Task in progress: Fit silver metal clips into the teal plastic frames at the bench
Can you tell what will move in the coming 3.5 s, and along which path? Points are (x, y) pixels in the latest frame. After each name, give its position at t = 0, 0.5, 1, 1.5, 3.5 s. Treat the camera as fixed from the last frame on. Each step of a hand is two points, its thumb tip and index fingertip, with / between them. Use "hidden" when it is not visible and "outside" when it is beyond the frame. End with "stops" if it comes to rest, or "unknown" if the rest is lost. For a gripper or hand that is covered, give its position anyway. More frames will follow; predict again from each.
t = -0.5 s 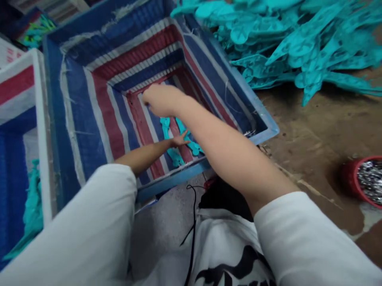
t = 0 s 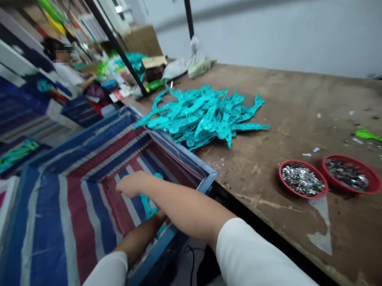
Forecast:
teal plastic frame: hidden (71, 192) (60, 190) outside hidden
teal plastic frame: hidden (104, 203) (92, 191) (119, 146) hidden
teal plastic frame: (147, 207) (147, 207) (147, 207) (147, 207) (67, 174)
right hand: (127, 191)/(123, 198) (113, 228)/(107, 189) (95, 200)/(99, 184) (133, 148)/(129, 156) (95, 219)/(87, 188)

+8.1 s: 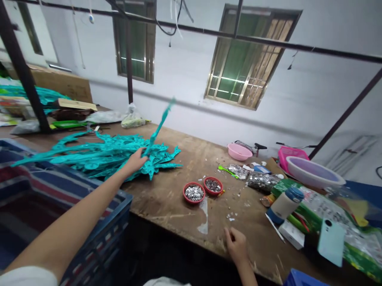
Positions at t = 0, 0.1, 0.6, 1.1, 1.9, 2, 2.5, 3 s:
teal plastic frame: hidden (156, 129) (176, 161) (202, 214) (200, 211) stops
right hand: (226, 227)/(229, 244) (220, 220)/(221, 233) (192, 185)/(197, 162) (216, 220)/(212, 213) (218, 206)/(217, 208) (219, 208)/(218, 209) (215, 204)/(218, 209) (219, 199)/(219, 200)

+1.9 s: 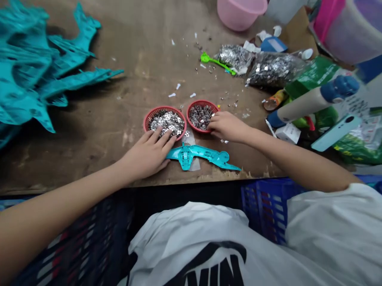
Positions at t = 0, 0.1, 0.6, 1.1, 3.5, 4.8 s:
left hand: (167, 159)/(177, 138) (168, 161)/(177, 139) (172, 180)/(184, 170) (176, 176)/(182, 168) unknown
right hand: (209, 129)/(207, 130) (210, 132)/(208, 132) (204, 128)/(209, 130) (209, 121)/(209, 121) (225, 102)/(219, 107) (196, 152)/(196, 154)

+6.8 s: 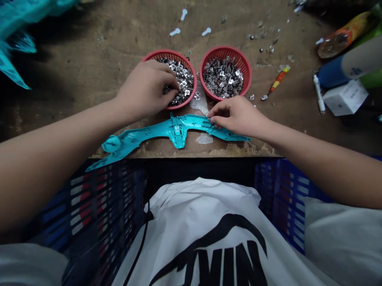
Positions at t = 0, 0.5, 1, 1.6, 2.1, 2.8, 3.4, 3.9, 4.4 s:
small red and yellow screwdriver: (278, 80) (278, 80) (278, 80) (278, 80) (278, 80) (278, 80) (278, 80) (278, 80) (272, 88)
small silver metal clip: hidden hidden hidden (174, 79) (186, 91) (204, 109) (208, 120) hidden hidden
left hand: (175, 90)/(177, 92) (180, 94)/(182, 96) (179, 94)/(178, 96) (169, 83)/(173, 81) (187, 92)/(182, 91) (211, 113)/(197, 82) (197, 140)/(207, 136) (195, 135)/(204, 135) (193, 133)/(201, 131)
right hand: (202, 123)/(204, 121) (206, 121)/(204, 122) (204, 121)/(205, 121) (211, 124)/(208, 124) (208, 126)/(203, 126) (207, 111)/(199, 113) (208, 116)/(204, 120) (203, 124)/(199, 127) (272, 84)/(255, 82)

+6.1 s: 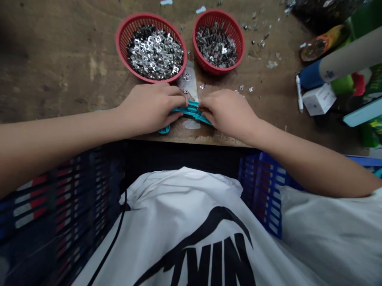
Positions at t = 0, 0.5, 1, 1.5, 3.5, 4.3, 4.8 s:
teal plastic frame: (173, 111) (174, 108) (173, 110) (171, 108) (269, 45) stops
small red and yellow screwdriver: (206, 106) (218, 96) (231, 84) stops
left hand: (181, 114)/(183, 112) (180, 112)/(189, 100) (181, 112)/(183, 107) (181, 112)/(180, 109) unknown

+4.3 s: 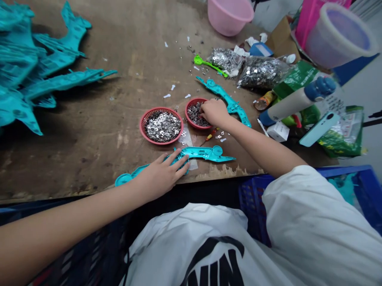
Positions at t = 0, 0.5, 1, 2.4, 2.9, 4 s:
left hand: (173, 179)/(189, 167) (168, 173)/(179, 162) (169, 174)/(178, 162) (164, 126)/(159, 122) (168, 124)/(162, 121) (169, 135)/(169, 136)
right hand: (203, 114)/(203, 113) (204, 109)/(204, 117) (203, 108)/(201, 106) (199, 149)/(201, 149) (200, 149)/(198, 149) (196, 150)/(192, 151)

